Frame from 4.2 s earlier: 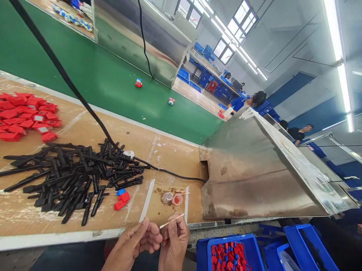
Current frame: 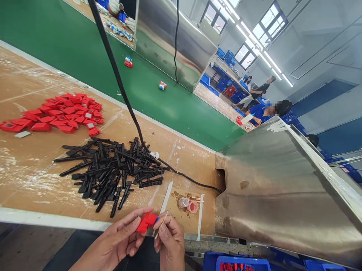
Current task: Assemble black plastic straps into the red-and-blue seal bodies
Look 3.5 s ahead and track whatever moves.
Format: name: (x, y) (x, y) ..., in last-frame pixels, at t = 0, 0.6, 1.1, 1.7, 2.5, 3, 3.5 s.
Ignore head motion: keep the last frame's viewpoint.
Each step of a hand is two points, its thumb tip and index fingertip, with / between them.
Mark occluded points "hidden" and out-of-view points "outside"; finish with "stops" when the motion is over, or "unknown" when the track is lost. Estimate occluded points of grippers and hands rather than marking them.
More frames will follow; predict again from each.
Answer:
red-and-blue seal body: (148, 222) (146, 226) (145, 232) (139, 254) (143, 239) stops
wooden cotton swab: (161, 225) (161, 231) (161, 238) (162, 247) (164, 236) (163, 235) (163, 231)
left hand: (143, 217)/(150, 209) (142, 235)/(149, 216) (142, 240)/(151, 224) (131, 261)/(143, 238) (144, 247)/(150, 233) (143, 248)/(149, 234) (144, 247)/(146, 243)
right hand: (162, 224)/(150, 232) (162, 230)/(150, 236) (163, 237)/(149, 244) (162, 253)/(150, 257) (168, 235)/(156, 239) (165, 234)/(151, 239) (165, 232)/(151, 238)

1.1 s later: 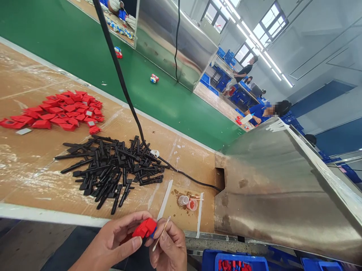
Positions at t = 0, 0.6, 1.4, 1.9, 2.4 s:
red-and-blue seal body: (145, 229) (140, 250) (144, 235) stops
wooden cotton swab: (161, 234) (162, 243) (165, 232) (163, 231) (163, 228)
left hand: (143, 235)/(151, 221) (132, 256)/(144, 234) (145, 243)/(151, 229) (144, 243)/(150, 230) (145, 242)/(146, 239)
right hand: (163, 233)/(150, 240) (162, 248)/(150, 252) (168, 231)/(156, 235) (165, 230)/(151, 236) (166, 228)/(151, 234)

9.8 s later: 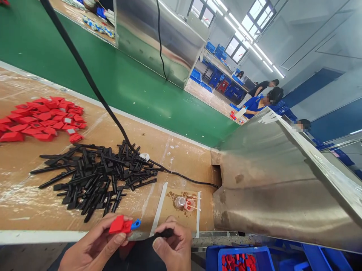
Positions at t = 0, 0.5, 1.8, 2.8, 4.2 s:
red-and-blue seal body: hidden (137, 220) (147, 203) (151, 211) (145, 229)
right hand: (151, 245)/(149, 236) (155, 238)/(143, 243) (160, 234)/(151, 231) (160, 235)/(150, 233) (162, 240)/(149, 243)

